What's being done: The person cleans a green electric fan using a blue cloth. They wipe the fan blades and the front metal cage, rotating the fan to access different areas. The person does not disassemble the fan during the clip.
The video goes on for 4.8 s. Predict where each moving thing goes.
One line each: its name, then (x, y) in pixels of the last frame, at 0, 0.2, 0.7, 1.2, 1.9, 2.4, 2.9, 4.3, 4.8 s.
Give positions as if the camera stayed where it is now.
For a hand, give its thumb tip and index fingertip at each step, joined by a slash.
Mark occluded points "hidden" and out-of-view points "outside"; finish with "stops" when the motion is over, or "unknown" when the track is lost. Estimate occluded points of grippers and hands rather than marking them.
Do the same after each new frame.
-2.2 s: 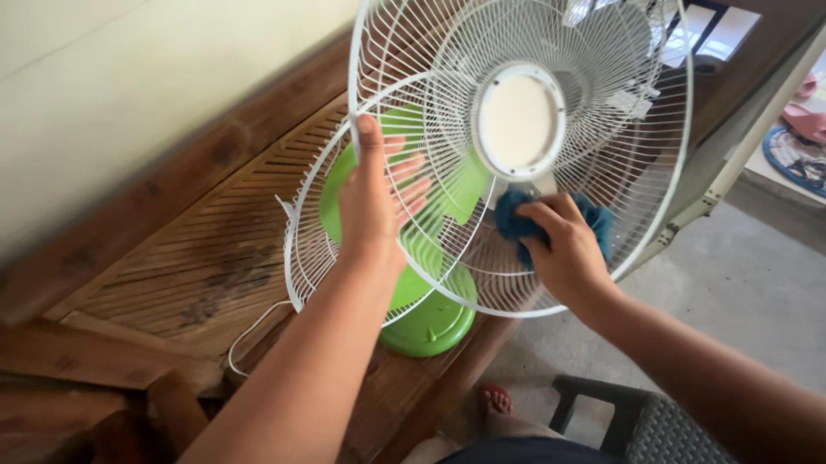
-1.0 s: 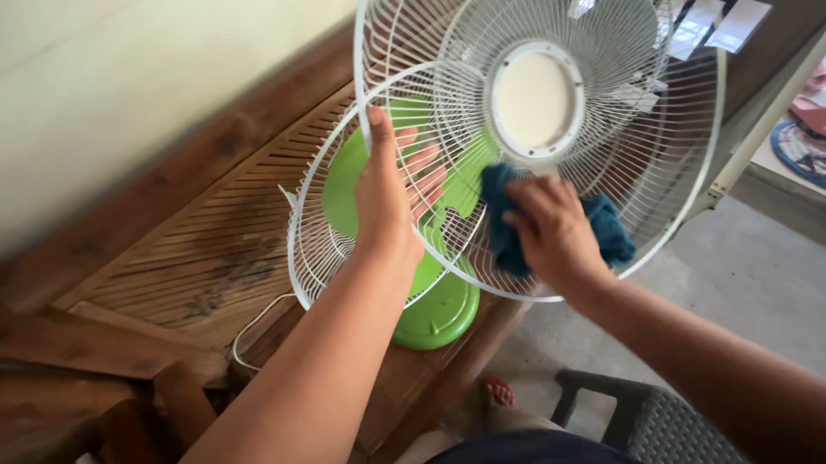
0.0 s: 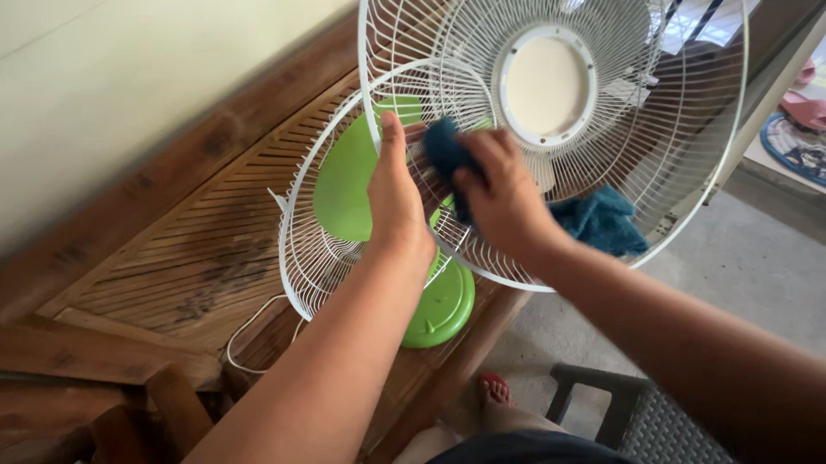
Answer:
white wire fan grille: (546, 88) (533, 87) (554, 63) (533, 64) (555, 111) (515, 110) (550, 112) (551, 92) (575, 99)
blue cloth: (529, 200) (534, 229) (542, 231) (537, 201) (505, 194) (501, 218) (477, 187) (520, 207) (518, 214)
left hand: (383, 120)/(422, 128) (362, 120)/(403, 127) (364, 91)/(412, 101) (394, 97)/(435, 107) (397, 139)/(436, 154) (370, 135)/(407, 148) (398, 134)/(437, 147) (388, 107)/(429, 129) (392, 106)/(431, 128)
right hand: (463, 176)/(461, 138) (455, 245)/(441, 215) (453, 283)/(455, 212) (456, 221)/(446, 163) (486, 207)/(485, 169) (507, 234)/(497, 199) (481, 196)/(452, 159) (460, 243)/(440, 199) (445, 224)/(434, 184)

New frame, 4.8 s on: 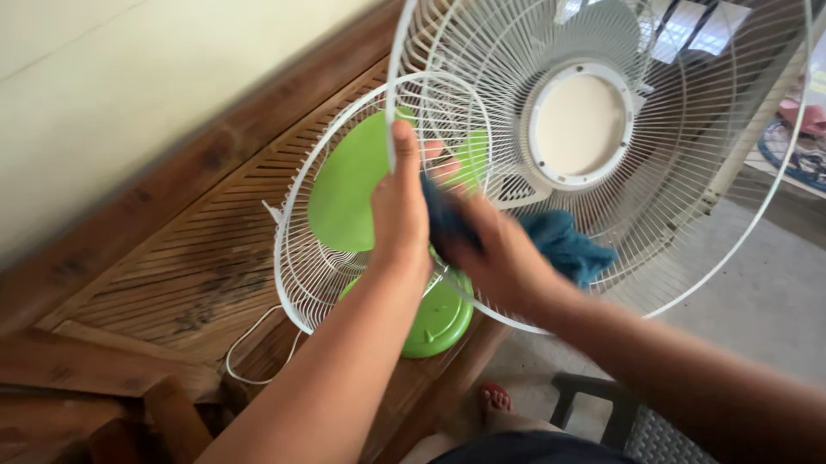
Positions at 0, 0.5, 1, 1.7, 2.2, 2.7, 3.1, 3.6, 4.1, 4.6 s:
white wire fan grille: (580, 125) (552, 134) (553, 129) (530, 120) (559, 123) (544, 120) (562, 123) (613, 139) (535, 121) (526, 121)
blue cloth: (523, 236) (495, 150) (507, 167) (522, 226) (517, 200) (536, 215) (542, 233) (526, 162) (531, 208) (531, 213)
left hand: (400, 129)/(437, 149) (394, 145)/(425, 162) (393, 141)/(427, 157) (379, 134)/(410, 151) (399, 134)/(433, 159) (376, 137)/(415, 151) (396, 132)/(430, 146) (444, 149)/(473, 172) (389, 128)/(419, 151) (380, 132)/(412, 151)
right hand: (450, 245)/(440, 205) (474, 159)/(486, 111) (488, 179)/(492, 139) (502, 238)/(498, 196) (474, 209)/(463, 169) (481, 230)/(473, 193) (492, 242)/(480, 207) (485, 83)/(495, 49) (538, 211)/(528, 194) (500, 217)/(508, 184)

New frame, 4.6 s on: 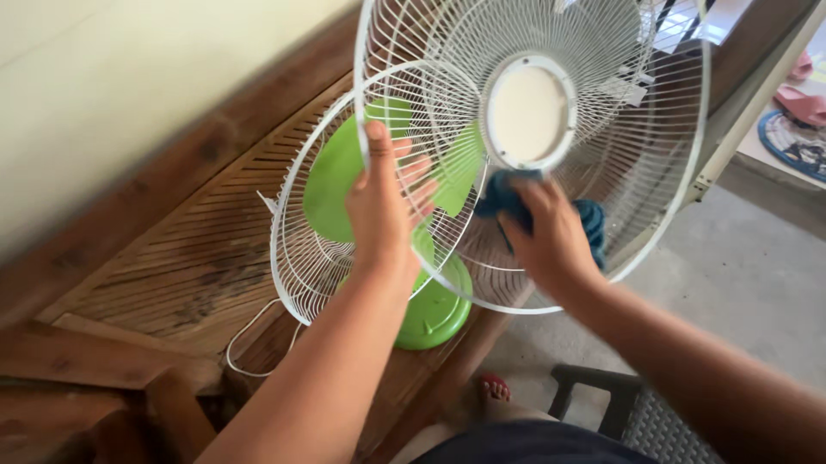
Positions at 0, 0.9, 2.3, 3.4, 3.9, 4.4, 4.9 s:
white wire fan grille: (529, 115) (554, 102) (538, 77) (582, 103) (557, 113) (517, 112) (527, 106)
blue cloth: (532, 210) (566, 229) (526, 224) (531, 165) (545, 187) (536, 238) (528, 204)
left hand: (375, 125)/(410, 145) (383, 113)/(420, 137) (352, 107)/(401, 121) (411, 122)/(442, 139) (390, 132)/(428, 154) (358, 125)/(399, 142) (365, 138)/(410, 150)
right hand: (501, 214)/(509, 180) (516, 251)/(503, 209) (427, 242)/(428, 199) (535, 93)/(541, 49) (564, 96)/(559, 66) (541, 231)/(524, 209) (517, 207)/(500, 167)

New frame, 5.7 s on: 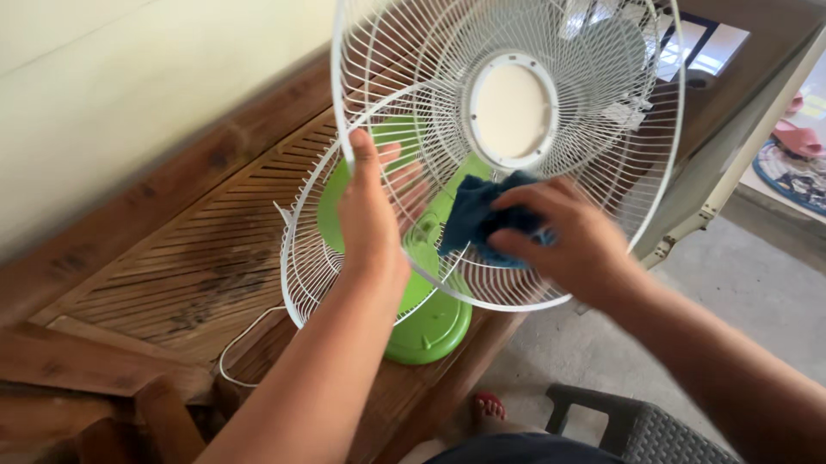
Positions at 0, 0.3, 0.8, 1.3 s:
white wire fan grille: (511, 111) (509, 109) (539, 114) (560, 99)
left hand: (355, 136)/(399, 149) (352, 135)/(396, 148) (373, 146)/(416, 155) (387, 126)/(436, 139)
right hand: (496, 248)/(498, 206) (500, 233)/(505, 193) (454, 239)/(456, 203) (481, 239)/(473, 207)

